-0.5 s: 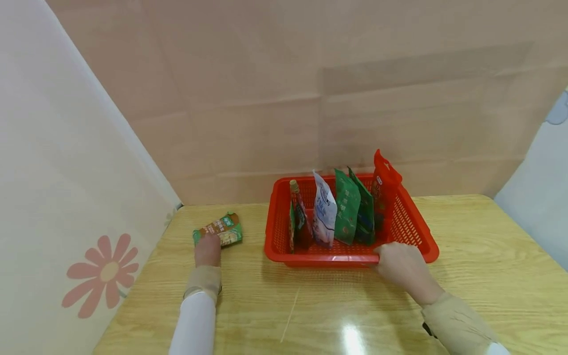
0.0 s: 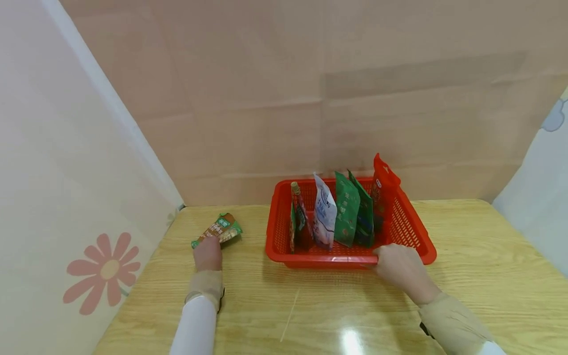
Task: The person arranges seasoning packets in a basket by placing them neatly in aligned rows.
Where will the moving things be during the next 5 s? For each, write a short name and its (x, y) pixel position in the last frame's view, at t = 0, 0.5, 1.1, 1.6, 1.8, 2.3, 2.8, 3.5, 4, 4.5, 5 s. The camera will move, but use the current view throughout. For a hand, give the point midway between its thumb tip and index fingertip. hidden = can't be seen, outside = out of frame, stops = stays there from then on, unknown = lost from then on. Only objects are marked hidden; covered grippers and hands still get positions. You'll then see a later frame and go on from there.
small green seasoning packet: (217, 232) (222, 203) (247, 199) (277, 206) (281, 206) (287, 209) (291, 211) (288, 218) stops
left hand: (216, 248) (225, 225) (258, 211) (283, 219) (287, 220) (293, 221) (296, 222) (292, 218) (294, 215) (296, 219) (295, 230)

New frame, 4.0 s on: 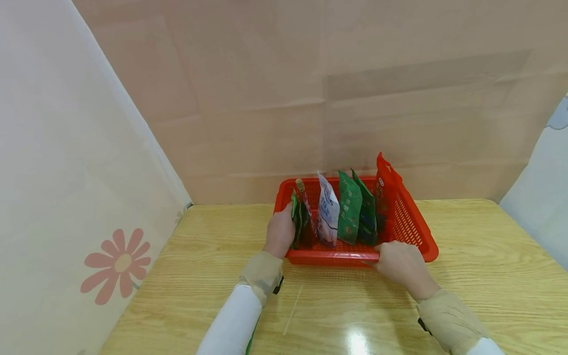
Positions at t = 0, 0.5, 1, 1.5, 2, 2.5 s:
left hand: (298, 213) (300, 217) (299, 227) (300, 228) (297, 232) (292, 234)

